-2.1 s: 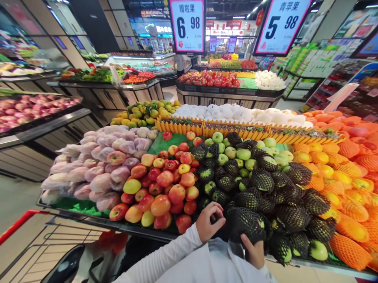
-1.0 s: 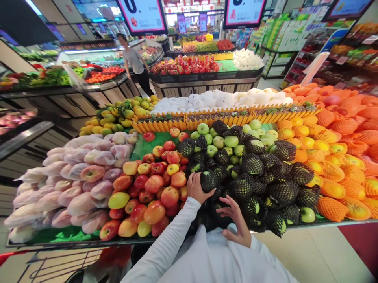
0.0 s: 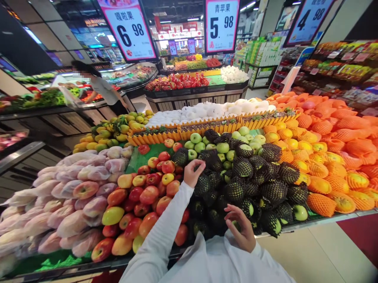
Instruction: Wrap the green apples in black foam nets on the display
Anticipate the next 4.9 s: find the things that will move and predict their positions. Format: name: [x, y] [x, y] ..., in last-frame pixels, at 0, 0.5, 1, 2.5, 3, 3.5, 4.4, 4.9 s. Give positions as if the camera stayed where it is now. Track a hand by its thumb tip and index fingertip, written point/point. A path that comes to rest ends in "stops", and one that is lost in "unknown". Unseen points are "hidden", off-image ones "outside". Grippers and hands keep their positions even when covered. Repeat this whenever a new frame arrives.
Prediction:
black foam net: [208, 159] [211, 229] [228, 228] [284, 228] [279, 227] [275, 227] [236, 250] [207, 241]
green apple: [204, 158] [204, 158] [204, 158] [218, 152] [252, 222] [256, 224] [227, 235] [205, 230]
left hand: [206, 164]/[204, 164] [215, 216]/[220, 212] [220, 209]/[222, 209] [229, 154]/[217, 148] [263, 223]/[255, 212] [280, 254]/[255, 211] [218, 230]/[225, 224] unknown
right hand: [228, 221]/[228, 206] [219, 230]/[213, 222] [232, 228]/[227, 228] [286, 223]/[265, 201] unknown

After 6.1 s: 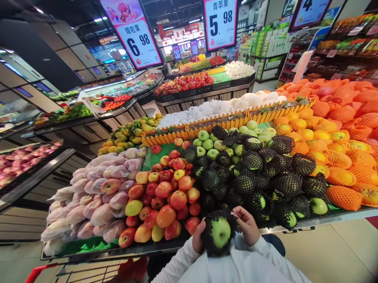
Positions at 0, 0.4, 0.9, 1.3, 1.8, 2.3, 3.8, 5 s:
black foam net: [217, 234] [225, 228] [234, 220] [246, 222] [244, 221] [252, 220] [207, 157] [212, 157]
green apple: [219, 232] [226, 226] [235, 219] [247, 221] [245, 221] [252, 217] [207, 157] [212, 157]
right hand: [232, 214]/[232, 216] [237, 213]/[234, 205] [231, 235]/[241, 202] [239, 233]/[250, 207] [241, 236]/[249, 211] [243, 229]/[259, 203] [251, 223]/[250, 197] [262, 217]/[260, 194]

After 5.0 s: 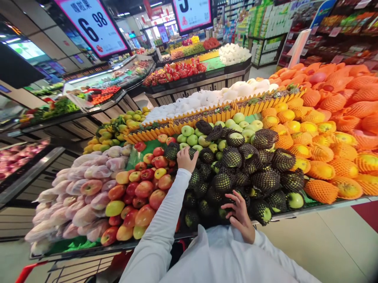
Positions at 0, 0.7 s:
left hand: [196, 153]/[191, 149] [219, 142]/[216, 141]
right hand: [232, 216]/[235, 193] [309, 212]/[299, 196]

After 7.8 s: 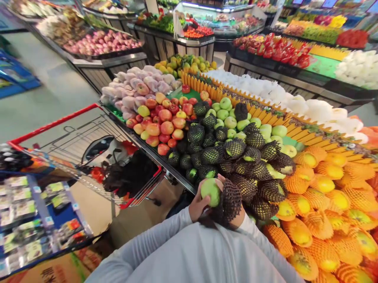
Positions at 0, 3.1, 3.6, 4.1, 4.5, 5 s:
green apple: [210, 192] [204, 183] [209, 201] [222, 213] [220, 201] [226, 204]
black foam net: [228, 202] [202, 194] [215, 203] [224, 213] [218, 202] [225, 205]
left hand: [209, 196]/[212, 181] [198, 171]/[204, 179] [205, 186]/[213, 197] unknown
right hand: [212, 204]/[213, 180] [218, 193]/[217, 196] [236, 191]/[233, 191] [233, 190]/[232, 189] [234, 204]/[232, 196] [241, 221]/[237, 214]

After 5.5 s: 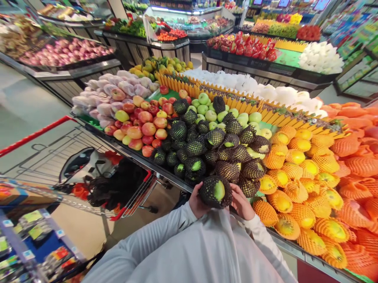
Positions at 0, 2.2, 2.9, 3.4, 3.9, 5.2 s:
green apple: [216, 192] [234, 186] [270, 113] [267, 115] [263, 117] [263, 117]
black foam net: [215, 193] [234, 186] [270, 113] [267, 115] [263, 117] [263, 117]
black foam net: [219, 104] [219, 104] [219, 104] [219, 104] [217, 105] [197, 181]
left hand: [204, 182]/[215, 183] [227, 207]/[226, 180] [215, 187]/[217, 176] [212, 182]/[216, 175] [206, 187]/[211, 178] [180, 187]/[185, 184]
right hand: [231, 193]/[227, 186] [240, 188]/[236, 178] [263, 120]/[276, 114] [248, 105]/[254, 105] [214, 109]/[217, 108] unknown

